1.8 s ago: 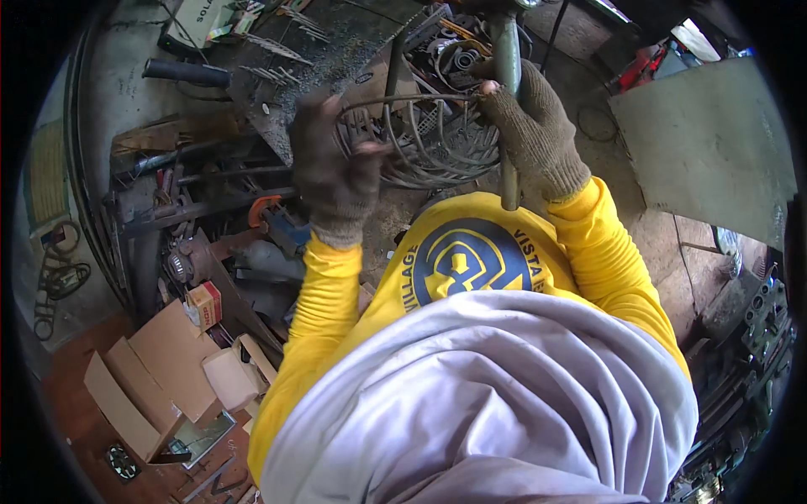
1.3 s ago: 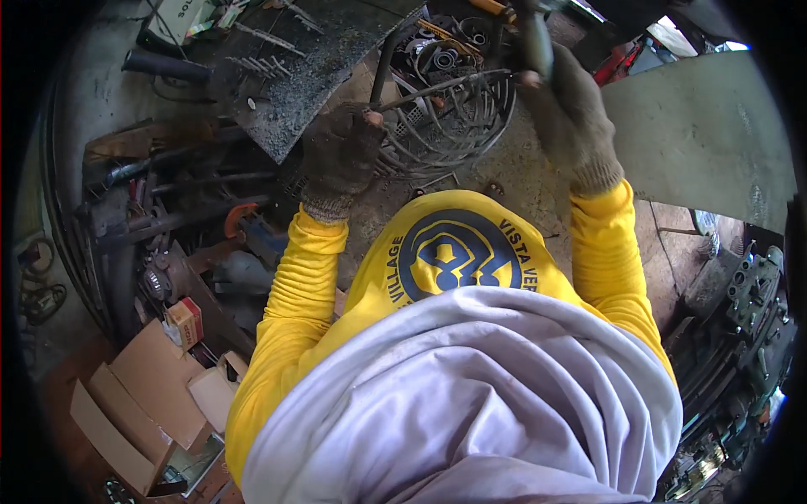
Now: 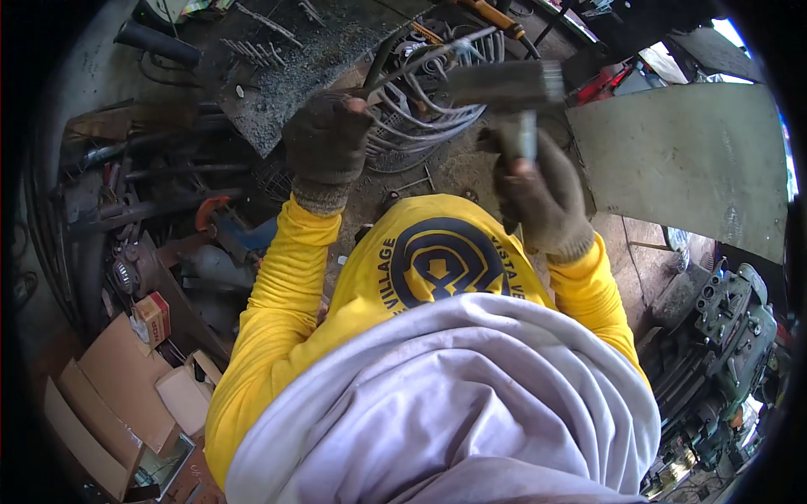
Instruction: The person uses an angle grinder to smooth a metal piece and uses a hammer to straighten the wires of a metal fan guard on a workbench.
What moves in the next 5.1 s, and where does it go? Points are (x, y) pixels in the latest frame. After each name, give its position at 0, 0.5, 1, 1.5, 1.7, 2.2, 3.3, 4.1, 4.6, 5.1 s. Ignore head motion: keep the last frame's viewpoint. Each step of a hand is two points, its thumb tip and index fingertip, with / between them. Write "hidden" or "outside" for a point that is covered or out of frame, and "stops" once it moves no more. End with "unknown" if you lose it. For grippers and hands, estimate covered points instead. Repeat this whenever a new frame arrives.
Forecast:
metal wire fan guard: (431, 94) (435, 86) (422, 76) (424, 75) (421, 77) (417, 81) (420, 75) (415, 76) (414, 70) (411, 79)
steel hammer with metal handle: (520, 121) (579, 103) (590, 95) (574, 92) (523, 97) (580, 90) (596, 89) (531, 80) (543, 79) (511, 99)
left hand: (355, 88)/(352, 96) (360, 89)/(349, 95) (340, 74)/(336, 90) (338, 82)/(335, 78) (340, 88)/(335, 82) (321, 71)/(324, 83) (332, 58)/(332, 72) (336, 58)/(330, 66) (335, 53)/(332, 63) (336, 49)/(337, 62)
right hand: (517, 164)/(495, 139) (561, 141)/(521, 116) (572, 134)/(532, 108) (560, 123)/(515, 107) (517, 136)/(491, 125) (572, 123)/(523, 100) (573, 134)/(516, 107) (523, 122)/(489, 99) (543, 112)/(499, 103) (499, 138)/(479, 123)

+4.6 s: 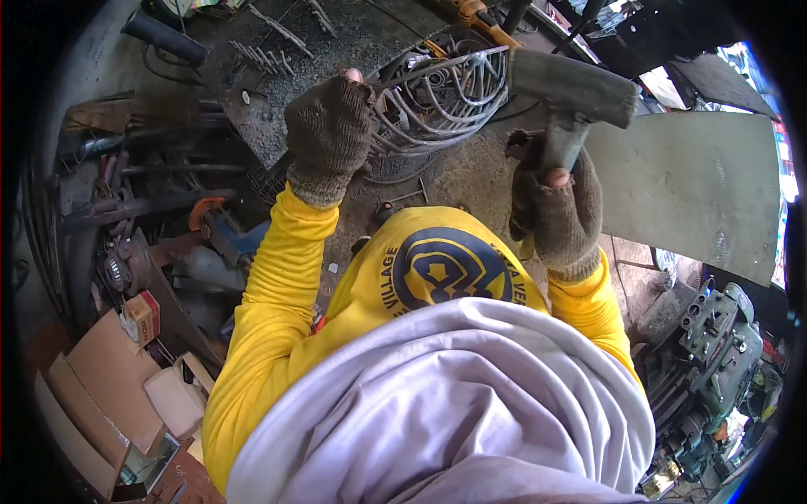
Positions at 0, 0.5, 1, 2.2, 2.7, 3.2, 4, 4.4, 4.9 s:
metal wire fan guard: (439, 101) (436, 111) (427, 117) (432, 111) (425, 116) (446, 131) (448, 132) (443, 126) (439, 117)
steel hammer with metal handle: (566, 131) (533, 143) (515, 149) (580, 140) (559, 131) (570, 141) (508, 170) (502, 162) (490, 150)
left hand: (365, 75)/(357, 83) (368, 73)/(363, 84) (343, 87)/(342, 64) (360, 80)/(356, 97) (350, 94)/(345, 76) (372, 106)/(372, 86) (396, 96)/(380, 111) (392, 93)/(385, 97) (388, 98)/(378, 106)
right hand: (565, 167)/(520, 145) (520, 181)/(499, 161) (510, 178)/(488, 169) (541, 173)/(530, 139) (535, 160)/(526, 140) (554, 158)/(540, 147) (494, 198)/(501, 168) (497, 192)/(500, 174) (476, 184)/(489, 161)

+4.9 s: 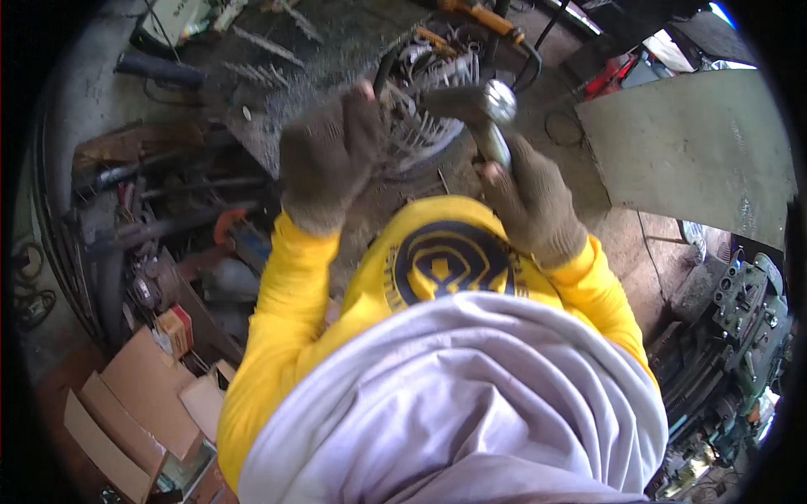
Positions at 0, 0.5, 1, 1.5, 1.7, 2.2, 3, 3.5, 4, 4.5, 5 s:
metal wire fan guard: (426, 107) (418, 124) (420, 118) (421, 130) (433, 133) (447, 153) (425, 129) (420, 130) (461, 143) (452, 126) (444, 114)
steel hammer with metal handle: (487, 134) (568, 140) (565, 145) (577, 125) (579, 121) (566, 108) (563, 72) (518, 71) (551, 97) (605, 200) (599, 200)
left hand: (371, 96)/(365, 105) (321, 121)/(324, 88) (301, 117)/(305, 111) (297, 127)/(300, 114) (323, 127)/(326, 110) (385, 117)/(386, 119) (339, 130)/(344, 114) (357, 105)/(341, 103) (435, 118)/(415, 118) (438, 96)/(405, 105) (426, 85)/(395, 103)
right hand: (476, 170)/(489, 144) (556, 153)/(542, 147) (556, 155)/(541, 153) (567, 136)/(550, 129) (567, 135)/(551, 132) (542, 127)/(541, 96) (547, 87)/(530, 79) (501, 97)/(498, 96) (527, 121)/(531, 99) (525, 190)/(536, 162) (520, 169)/(528, 132)

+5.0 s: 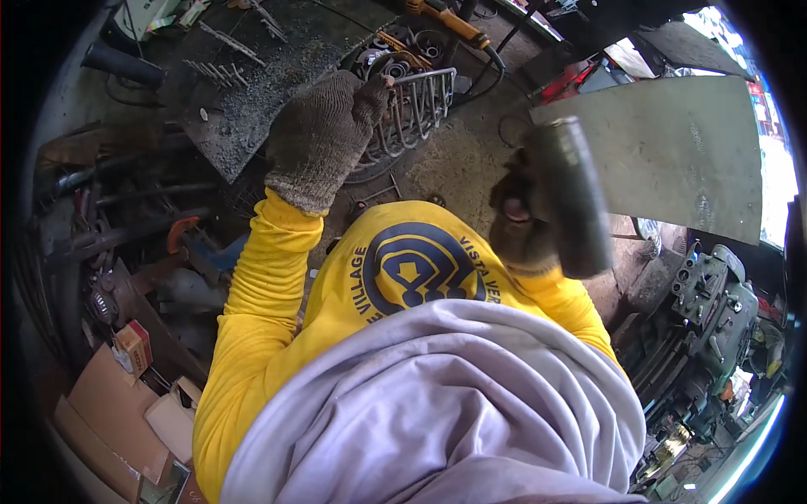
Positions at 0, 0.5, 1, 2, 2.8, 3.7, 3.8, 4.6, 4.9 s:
metal wire fan guard: (403, 116) (396, 119) (401, 118) (386, 114) (412, 134) (407, 125) (407, 125) (408, 119) (398, 115)
steel hammer with metal handle: (559, 199) (501, 152) (468, 158) (485, 134) (554, 140) (529, 130) (525, 133) (548, 223) (485, 149)
left hand: (387, 86)/(353, 105) (334, 93)/(329, 104) (385, 117)/(344, 120) (352, 107)/(324, 115) (344, 122)/(328, 136) (329, 105)/(333, 119) (326, 103)/(333, 116) (373, 99)/(363, 93) (367, 98)/(360, 93)
right hand: (479, 170)/(488, 134) (474, 179)/(485, 158) (446, 192)/(464, 160) (463, 164)/(474, 138) (535, 150)/(523, 142) (510, 144)/(497, 135) (507, 146)/(496, 138) (463, 187)/(467, 162) (455, 181)/(473, 157)

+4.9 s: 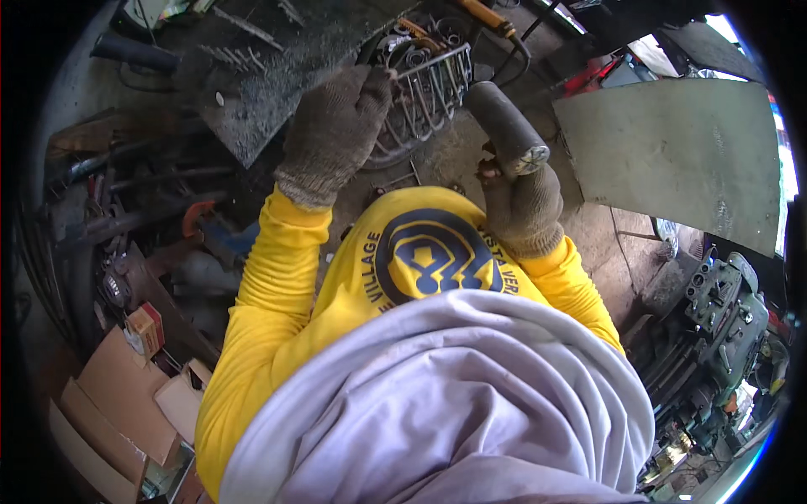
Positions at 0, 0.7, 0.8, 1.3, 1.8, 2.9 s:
metal wire fan guard: (419, 103) (428, 119) (428, 121) (410, 103) (419, 111) (433, 135)
steel hammer with metal handle: (507, 141) (473, 141) (483, 138) (515, 139) (526, 141) (532, 60)
left hand: (387, 85)/(380, 80) (411, 109)/(394, 107) (415, 109)/(399, 105) (383, 89)/(381, 93) (386, 98)/(384, 103) (365, 100)/(365, 103)
right hand: (476, 172)/(495, 149) (466, 172)/(481, 144) (475, 172)/(491, 142) (483, 168)/(502, 143) (497, 172)/(514, 126) (525, 80)/(527, 25)

